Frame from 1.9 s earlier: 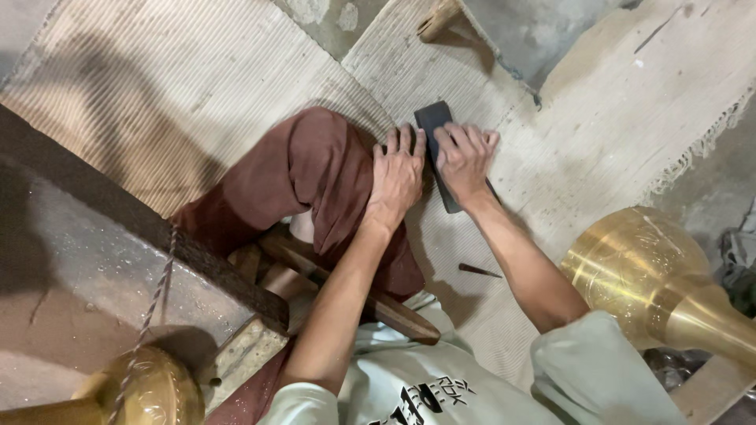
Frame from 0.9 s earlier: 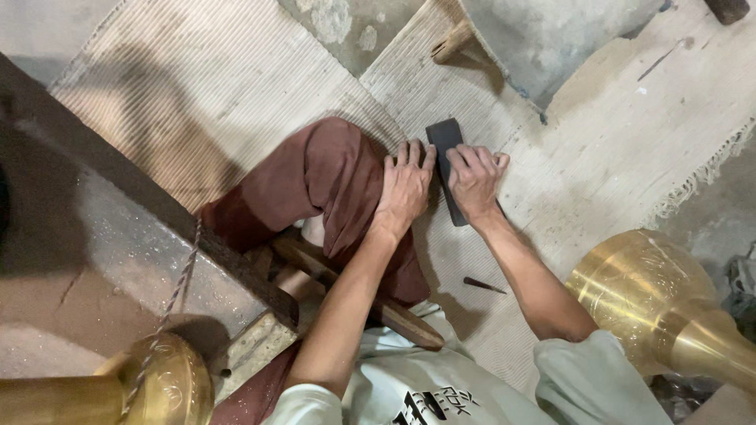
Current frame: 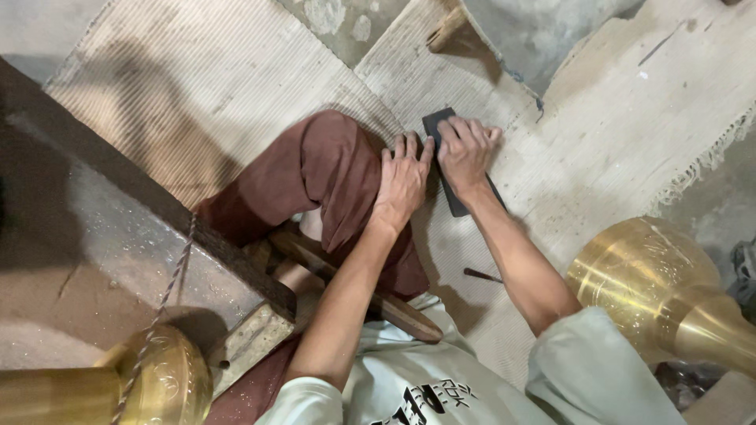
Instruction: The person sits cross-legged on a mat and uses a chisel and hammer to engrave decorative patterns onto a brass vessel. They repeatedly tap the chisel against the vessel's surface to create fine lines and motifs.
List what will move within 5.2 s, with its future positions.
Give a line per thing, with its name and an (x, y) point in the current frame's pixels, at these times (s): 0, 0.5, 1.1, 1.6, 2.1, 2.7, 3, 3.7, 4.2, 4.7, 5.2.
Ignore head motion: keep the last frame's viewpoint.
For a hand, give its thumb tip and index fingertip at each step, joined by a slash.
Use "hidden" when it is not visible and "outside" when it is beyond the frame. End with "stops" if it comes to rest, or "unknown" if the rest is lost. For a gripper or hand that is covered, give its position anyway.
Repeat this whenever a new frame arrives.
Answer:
flat wooden mallet stick: (357, 287) (357, 287) (357, 287) (357, 287) (357, 287) (357, 287) (357, 287) (357, 287) (362, 294) (342, 220) (196, 237)
left hand: (427, 158)/(438, 112) (422, 157)/(434, 107) (437, 168)/(399, 108) (284, 319)/(268, 292) outside outside outside outside outside outside outside
right hand: (439, 113)/(432, 102) (437, 106)/(428, 96) (416, 114)/(416, 105) (312, 289)/(288, 212) outside/(154, 375) outside/(140, 420) outside/(152, 407) (200, 422)/(165, 392) (337, 282)/(337, 246) (368, 293)/(344, 259) (280, 246)/(265, 216)

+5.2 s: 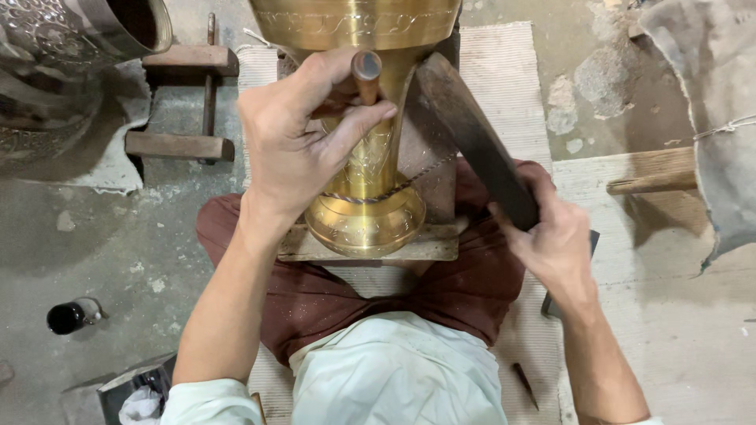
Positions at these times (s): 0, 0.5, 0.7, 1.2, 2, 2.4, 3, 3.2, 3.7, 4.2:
orange-handled engraving chisel: (367, 85) (386, 85) (391, 84) (415, 100) (407, 99) (423, 107) (368, 91) (347, 102) (330, 105) (333, 112)
flat wooden mallet stick: (487, 153) (519, 82) (573, 88) (533, 137) (478, 182) (593, 127) (507, 77) (476, 72) (454, 64) (445, 57)
left hand: (390, 104)/(367, 60) (397, 105)/(378, 66) (393, 113)/(381, 66) (401, 127)/(412, 75) (401, 128)/(421, 65) (407, 128)/(435, 81) (377, 101)/(355, 65) (366, 102)/(341, 71) (353, 112)/(331, 104) (362, 105)/(333, 93)
right hand: (500, 204)/(518, 178) (599, 132)/(613, 95) (599, 138)/(623, 106) (558, 196)/(580, 174) (487, 238)/(504, 213) (567, 191)/(598, 175) (646, 141)/(649, 74) (635, 117)/(600, 40) (623, 102)/(587, 38) (658, 97)/(627, 42)

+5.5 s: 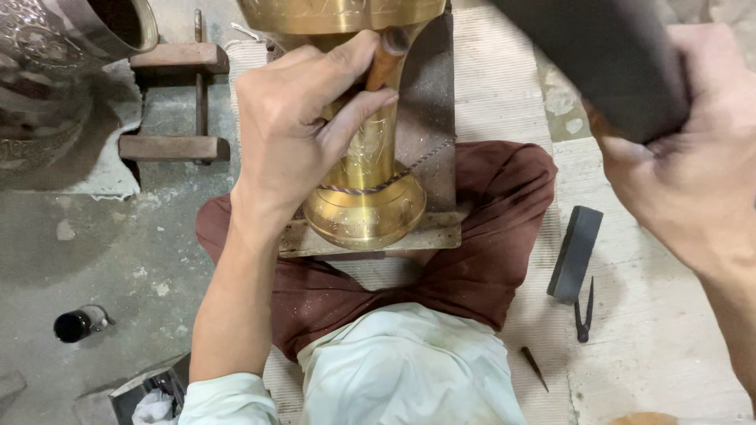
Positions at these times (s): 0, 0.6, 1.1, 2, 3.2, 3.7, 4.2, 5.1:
orange-handled engraving chisel: (383, 68) (367, 71) (354, 71) (333, 99) (451, 92) (437, 69) (434, 68) (377, 52)
flat wooden mallet stick: (602, 53) (490, 40) (474, 27) (482, 31) (575, 132) (499, 153) (520, 109) (656, 52)
left hand: (388, 93)/(369, 46) (387, 90)/(364, 60) (380, 82)/(355, 70) (365, 92)/(320, 70) (417, 100)/(449, 75) (419, 95)/(448, 36) (411, 86)/(432, 38) (388, 78)/(362, 32)
right hand: (593, 107)/(621, 53) (606, 103)/(621, 36) (601, 95)/(605, 46) (603, 81)/(604, 62) (499, 202)/(518, 186) (483, 220)/(503, 203) (538, 193)/(559, 165) (607, 93)/(617, 19)

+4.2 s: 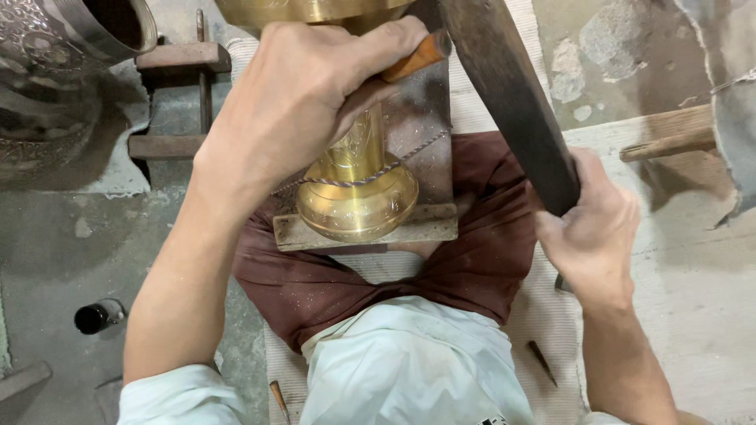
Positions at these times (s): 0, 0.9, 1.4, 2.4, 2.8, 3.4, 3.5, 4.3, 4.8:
orange-handled engraving chisel: (409, 61) (347, 48) (399, 62) (440, 86) (362, 52) (303, 123) hidden hidden hidden
flat wooden mallet stick: (514, 100) (643, 35) (601, 78) (514, 136) (531, 127) (450, 73) (460, 105) (386, 85) (369, 69)
left hand: (387, 81)/(402, 30) (363, 74)/(328, 27) (393, 90)/(399, 34) (388, 86)/(439, 60) (377, 68)/(375, 32) (340, 100)/(305, 95) (331, 108)/(311, 107) (321, 117)/(309, 124) (325, 112)/(316, 125)
right hand: (534, 188)/(556, 158) (595, 82)/(597, 1) (516, 150)/(526, 143) (501, 194)/(519, 177) (505, 199)/(523, 181) (584, 127)/(615, 67) (583, 112)/(608, 46) (589, 87)/(572, 11) (565, 78)/(564, 13)

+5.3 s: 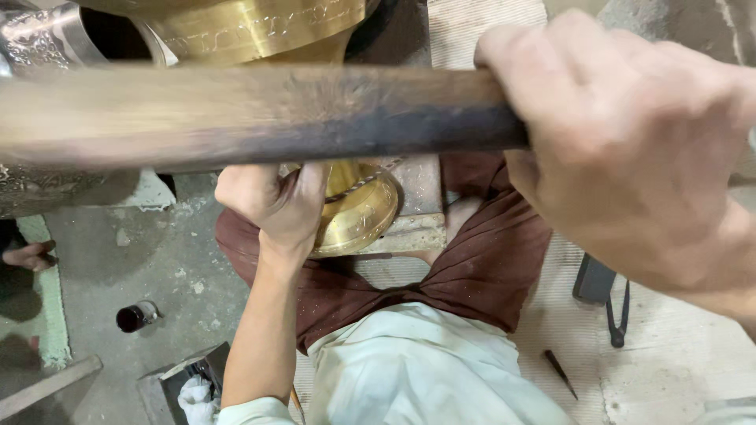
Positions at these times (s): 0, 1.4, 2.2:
orange-handled engraving chisel: hidden (371, 125) (325, 108)
flat wooden mallet stick: (295, 114) (633, 174) (528, 109)
left hand: (313, 135)/(300, 137) (339, 114)/(381, 102) (331, 131)/(316, 82)
right hand: (534, 110)/(507, 76) (528, 204)/(546, 189) (571, 187)/(596, 159)

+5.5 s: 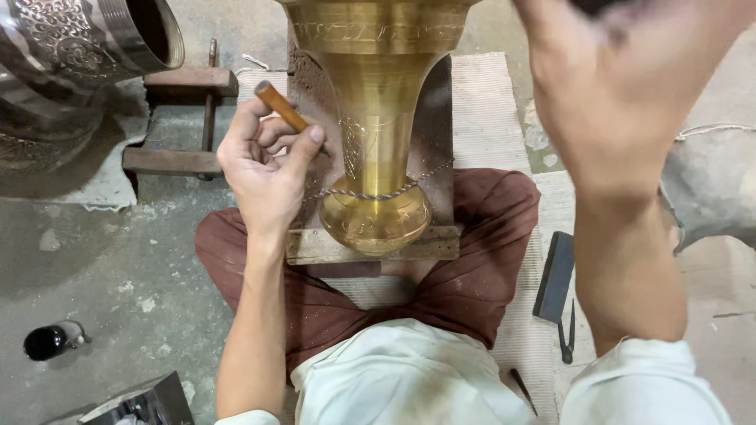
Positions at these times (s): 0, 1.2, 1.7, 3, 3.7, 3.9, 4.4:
orange-handled engraving chisel: (289, 114) (390, 93) (372, 94) (358, 127) (364, 124) (362, 127) (362, 136)
flat wooden mallet stick: hidden (526, 73) (606, 61) (612, 85) (495, 90) (574, 94) (565, 100)
left hand: (320, 128)/(294, 106) (399, 114)/(385, 82) (388, 114)/(369, 75) (382, 137)/(364, 99) (381, 135)/(363, 98) (380, 137)/(360, 103) (377, 143)/(360, 109)

